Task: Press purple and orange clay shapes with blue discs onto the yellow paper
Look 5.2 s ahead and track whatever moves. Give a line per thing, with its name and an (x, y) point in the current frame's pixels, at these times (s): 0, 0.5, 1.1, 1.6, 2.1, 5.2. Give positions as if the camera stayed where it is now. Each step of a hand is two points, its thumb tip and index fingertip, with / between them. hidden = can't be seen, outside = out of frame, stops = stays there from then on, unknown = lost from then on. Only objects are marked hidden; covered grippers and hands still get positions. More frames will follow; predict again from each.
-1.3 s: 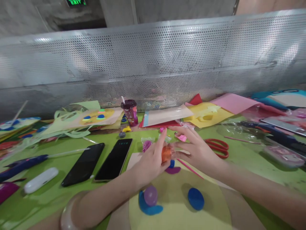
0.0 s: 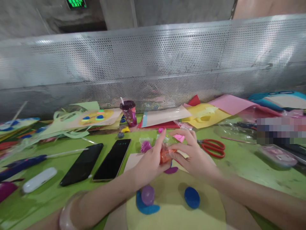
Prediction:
orange clay in clear plastic wrapper: (165, 155) (164, 151) (160, 148) (159, 147) (161, 150) (159, 146)
small orange clay strip: hidden (178, 146) (180, 145) (181, 145) (184, 149) hidden
left hand: (169, 160)/(164, 131) (166, 156)/(166, 133) (167, 151)/(164, 139) (166, 150)/(165, 143) (169, 150)/(166, 141) (178, 115)/(196, 110)
right hand: (173, 150)/(169, 155) (180, 139)/(176, 143) (185, 150)/(176, 151) (178, 135)/(175, 142) (172, 150)/(175, 156) (192, 104)/(186, 98)

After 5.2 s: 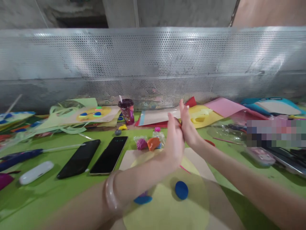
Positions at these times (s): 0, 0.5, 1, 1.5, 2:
small orange clay strip: hidden hidden (176, 129) (169, 137) (168, 131)
left hand: (172, 116)/(189, 112) (172, 113)/(190, 113) (161, 116)/(180, 114) (155, 115)/(179, 121) (167, 137)/(167, 135)
right hand: (186, 106)/(181, 100) (181, 108)/(176, 102) (174, 111)/(168, 118) (167, 134)/(169, 138) (169, 132)/(167, 134)

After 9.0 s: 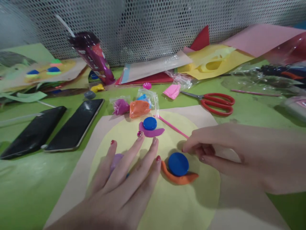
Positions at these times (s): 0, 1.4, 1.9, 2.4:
left hand: (145, 191)/(162, 166) (145, 189)/(167, 167) (146, 196)/(168, 169) (160, 212)/(182, 176)
right hand: (204, 153)/(196, 166) (203, 162)/(195, 165) (201, 161)/(193, 163) (205, 161)/(195, 161)

